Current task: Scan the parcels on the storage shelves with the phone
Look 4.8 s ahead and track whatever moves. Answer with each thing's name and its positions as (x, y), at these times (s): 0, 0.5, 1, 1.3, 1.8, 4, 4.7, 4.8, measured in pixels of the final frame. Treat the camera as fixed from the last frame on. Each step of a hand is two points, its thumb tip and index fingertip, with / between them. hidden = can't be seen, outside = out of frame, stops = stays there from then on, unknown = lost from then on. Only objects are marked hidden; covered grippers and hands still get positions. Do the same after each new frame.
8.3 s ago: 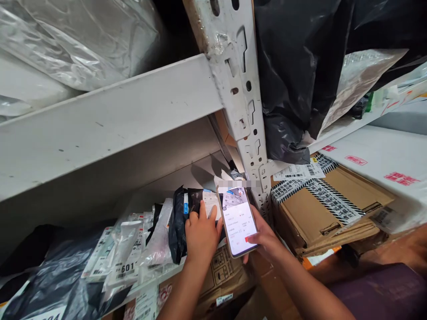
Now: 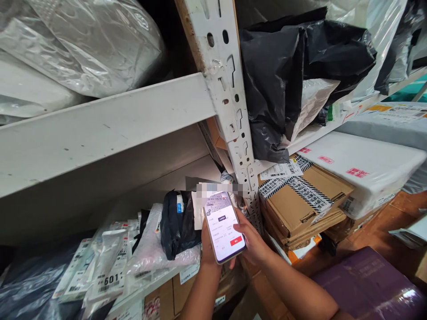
smartphone: (223, 226) (224, 230) (214, 261) (212, 267) (214, 263) (234, 244) (225, 262) (223, 264)
small white mailer parcel: hidden hidden (200, 198) (199, 200) (198, 191) (197, 200) (203, 208) (203, 208)
right hand: (232, 227)/(223, 209) (233, 251)/(222, 212) (234, 294)/(213, 238) (236, 311)/(210, 244) (237, 299)/(213, 245) (254, 270)/(233, 224) (252, 281)/(223, 237) (252, 281)/(221, 239)

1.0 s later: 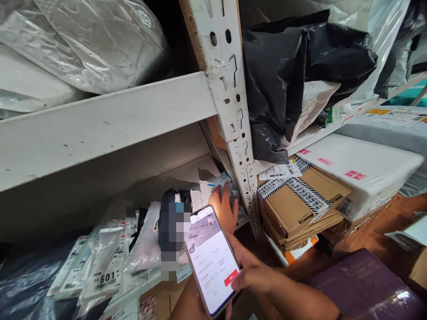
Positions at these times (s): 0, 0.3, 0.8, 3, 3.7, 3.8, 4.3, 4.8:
smartphone: (211, 260) (209, 266) (212, 262) (231, 244) (223, 262) (221, 264) (227, 266) (250, 248)
small white mailer parcel: (199, 197) (197, 199) (197, 190) (195, 200) (201, 207) stops
left hand: (228, 194)/(226, 195) (217, 200)/(218, 190) (205, 198)/(206, 194) (213, 218)/(212, 209) (233, 196)/(228, 188) (236, 197)/(233, 187) (236, 195)/(237, 186) (244, 256)/(243, 239)
right hand: (231, 294)/(211, 237) (232, 311)/(207, 243) (234, 298)/(210, 244) (252, 270)/(232, 224) (249, 280)/(221, 236) (249, 280)/(219, 238) (250, 276)/(220, 242) (272, 250)/(248, 222)

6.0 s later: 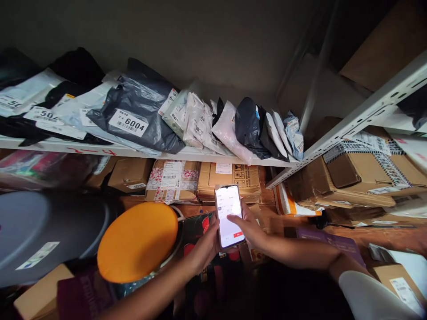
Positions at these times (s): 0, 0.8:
left hand: (221, 217)/(227, 207) (227, 230)/(222, 204)
right hand: (227, 217)/(229, 201) (236, 228)/(227, 204)

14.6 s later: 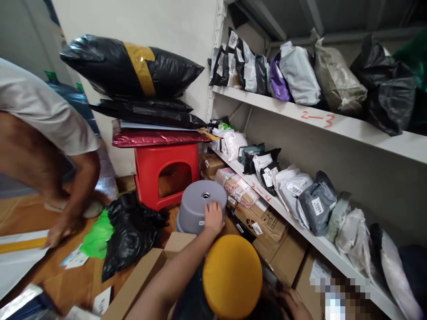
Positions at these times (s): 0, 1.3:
grey round plastic stool: (202, 206) (190, 210)
left hand: (223, 224)/(222, 205) (212, 218)/(204, 200)

